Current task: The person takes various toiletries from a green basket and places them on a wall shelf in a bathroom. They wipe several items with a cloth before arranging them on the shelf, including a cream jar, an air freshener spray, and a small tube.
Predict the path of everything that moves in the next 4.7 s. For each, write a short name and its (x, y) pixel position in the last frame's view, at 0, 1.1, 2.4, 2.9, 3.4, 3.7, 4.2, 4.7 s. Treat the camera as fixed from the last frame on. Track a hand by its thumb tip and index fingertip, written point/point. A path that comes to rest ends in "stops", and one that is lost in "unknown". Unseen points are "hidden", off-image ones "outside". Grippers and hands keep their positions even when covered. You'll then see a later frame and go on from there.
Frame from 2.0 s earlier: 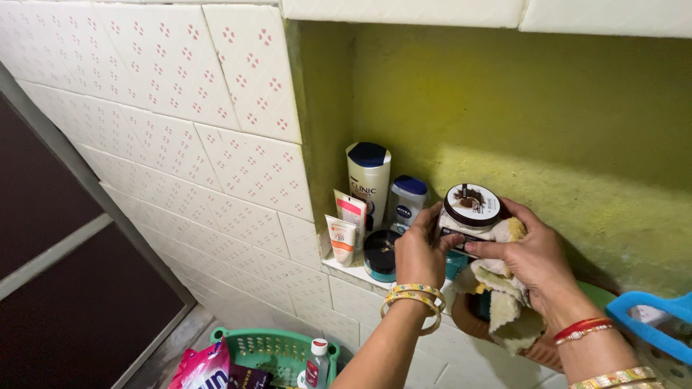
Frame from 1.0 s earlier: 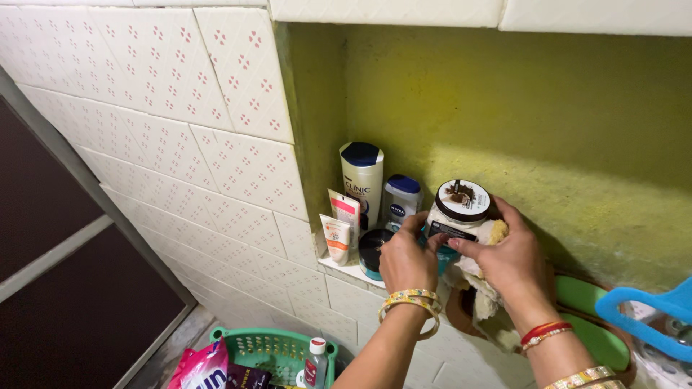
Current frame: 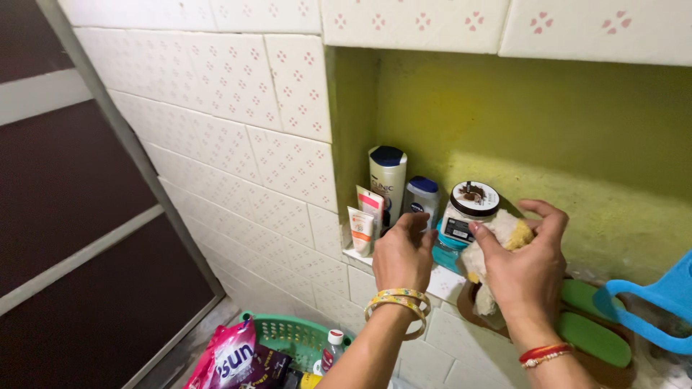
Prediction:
white and yellow cloth: (495, 246) (266, 291) (273, 377) (278, 363) (314, 340) (308, 345) (266, 351) (262, 364)
pink Osun detergent packet: (242, 360) (242, 360) (251, 355) (259, 347) (298, 338) (293, 341) (302, 336) (302, 336)
pink Osun detergent packet: (202, 370) (202, 370) (202, 370) (202, 370) (202, 370) (202, 370) (231, 345) (231, 349)
left hand: (434, 230)/(424, 215) (229, 275)/(230, 273) (235, 335)/(232, 354) (252, 324)/(244, 349) (287, 311)/(279, 333) (282, 314)/(274, 334) (230, 335)/(206, 337) (219, 338)/(220, 347)
right hand: (474, 226)/(530, 207) (256, 274)/(268, 269) (258, 349)/(286, 357) (270, 341)/(274, 344) (307, 322)/(313, 324) (300, 322)/(312, 321) (252, 338)/(264, 326) (249, 361)/(263, 327)

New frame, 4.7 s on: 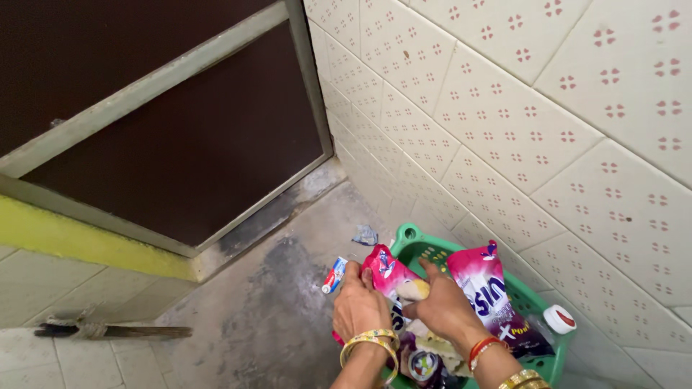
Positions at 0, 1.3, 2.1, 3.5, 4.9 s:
white and yellow cloth: (424, 324) (596, 343) (529, 343) (536, 357) (461, 354)
pink Osun detergent packet: (395, 308) (642, 337) (521, 332) (502, 305) (507, 341)
left hand: (366, 269)/(363, 278) (552, 221)/(538, 204) (462, 272)/(437, 269) (402, 309)/(404, 296) (395, 302)/(391, 271)
right hand: (405, 313)/(424, 259) (544, 299)/(543, 277) (500, 312)/(522, 294) (456, 322)/(463, 295) (452, 341)/(470, 302)

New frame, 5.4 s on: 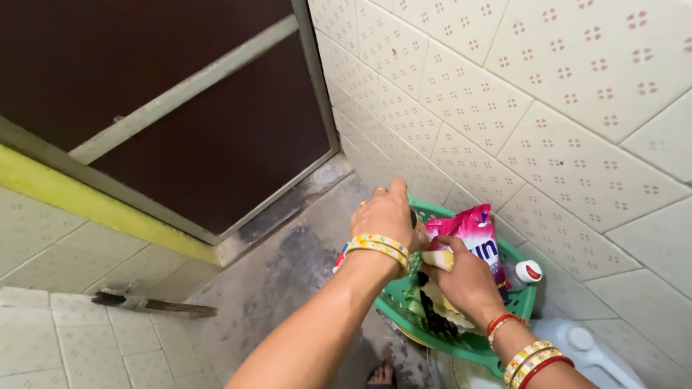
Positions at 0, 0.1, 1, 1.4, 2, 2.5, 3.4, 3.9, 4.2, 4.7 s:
white and yellow cloth: (441, 286) (443, 285) (549, 93) hidden hidden hidden hidden hidden hidden hidden
yellow air freshener spray can: (417, 232) (424, 222) outside hidden hidden hidden hidden hidden hidden hidden
left hand: (426, 237)/(399, 198) (434, 233)/(400, 185) (486, 136)/(426, 58) unknown
right hand: (424, 267)/(440, 241) (426, 261)/(447, 223) (531, 61)/outside unknown

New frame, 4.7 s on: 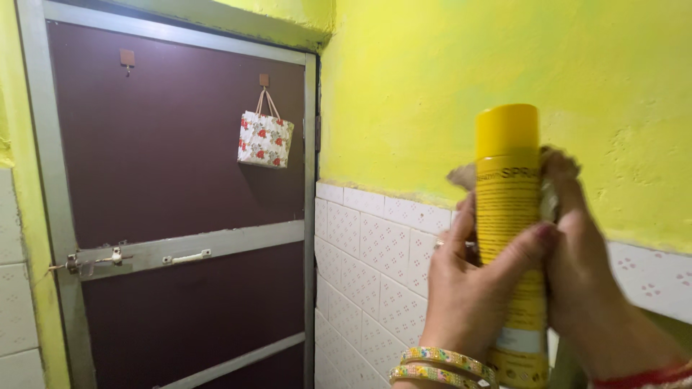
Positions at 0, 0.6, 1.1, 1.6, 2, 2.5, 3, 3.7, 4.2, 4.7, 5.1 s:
white and yellow cloth: (549, 184) (509, 190) (540, 183) (497, 232) (578, 145) (540, 209) (561, 171) (530, 208) (555, 177) (588, 136) (533, 167)
yellow air freshener spray can: (510, 249) (494, 232) (513, 252) (467, 215) (548, 249) (490, 180) (515, 217) (483, 202) (511, 232) (526, 278) (506, 275)
left hand: (546, 227)/(521, 190) (462, 180)/(487, 181) (530, 219)/(518, 204) (452, 182)/(453, 205) (521, 212)/(531, 218) (524, 178)/(489, 167) (514, 197)/(482, 185) (462, 180)/(443, 175) (499, 190)/(510, 184) (550, 274)/(575, 272) (544, 305)/(503, 272)
right hand: (563, 155)/(482, 171) (502, 186)/(508, 139) (557, 158)/(504, 179) (485, 238)/(499, 182) (573, 119)/(551, 108) (556, 205)/(510, 201) (549, 168)/(549, 126) (516, 209)/(517, 172) (540, 171)/(547, 137) (581, 105)/(560, 111) (488, 172)/(509, 172)

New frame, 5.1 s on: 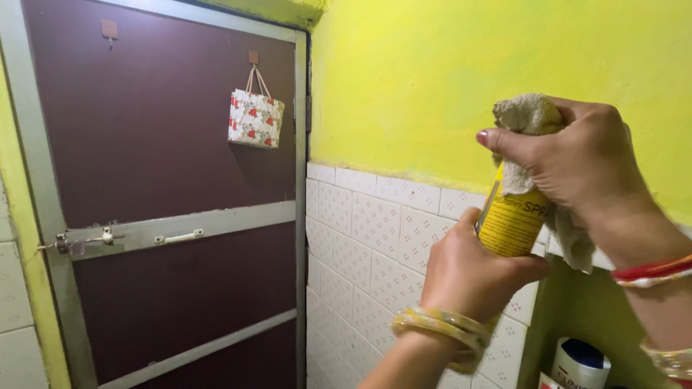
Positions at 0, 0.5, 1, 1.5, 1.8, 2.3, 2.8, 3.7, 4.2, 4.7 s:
white and yellow cloth: (532, 135) (536, 151) (525, 155) (557, 174) (528, 178) (531, 165) (498, 182) (561, 132) (559, 195) (644, 133)
yellow air freshener spray can: (501, 243) (504, 270) (502, 254) (514, 285) (521, 298) (505, 265) (475, 229) (541, 259) (501, 190) (576, 168)
left hand: (537, 271)/(497, 241) (537, 285)/(540, 279) (526, 279)/(490, 249) (551, 260)/(556, 268) (559, 289)/(560, 277) (553, 253)/(502, 229) (455, 165)/(442, 174) (529, 169)/(507, 189) (463, 103)/(476, 129) (588, 160)/(547, 168)
right hand: (487, 141)/(508, 141) (497, 151)/(504, 140) (489, 147)/(511, 161) (520, 131)/(502, 147) (486, 176)/(485, 176) (523, 122)/(496, 139) (480, 186)/(465, 178) (561, 116)/(516, 130) (528, 202)/(508, 190) (617, 144)/(586, 134)

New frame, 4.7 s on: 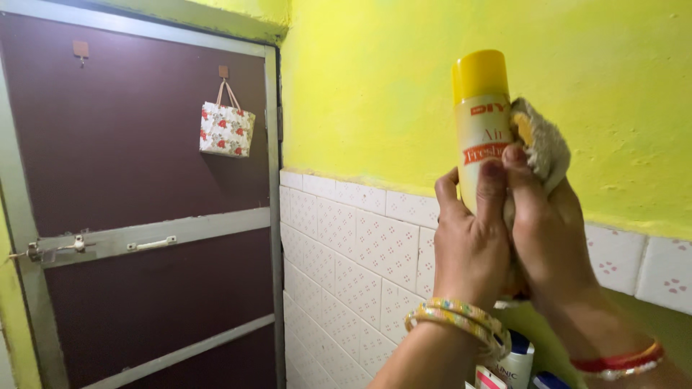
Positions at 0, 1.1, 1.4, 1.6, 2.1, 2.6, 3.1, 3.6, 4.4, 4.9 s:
white and yellow cloth: (538, 146) (448, 196) (453, 159) (462, 123) (469, 125) (468, 161) (454, 160) (446, 205) (494, 139) (506, 128)
yellow air freshener spray can: (490, 176) (397, 142) (400, 135) (434, 160) (446, 219) (451, 235) (439, 225) (401, 174) (462, 211) (471, 233)
left hand: (491, 169)/(473, 176) (395, 131)/(390, 141) (415, 123)/(374, 121) (432, 156)/(425, 150) (478, 234)/(457, 199) (472, 253)/(451, 222) (449, 195)/(426, 180) (375, 125)/(391, 149) (458, 189)/(443, 178) (482, 204)/(480, 201)
right hand: (516, 156)/(500, 147) (454, 164)/(434, 170) (440, 150)/(431, 147) (438, 119)/(441, 108) (437, 111)/(449, 109) (429, 138)/(443, 163) (448, 144)/(436, 129) (431, 189)/(413, 196) (471, 123)/(465, 119) (499, 112)/(488, 120)

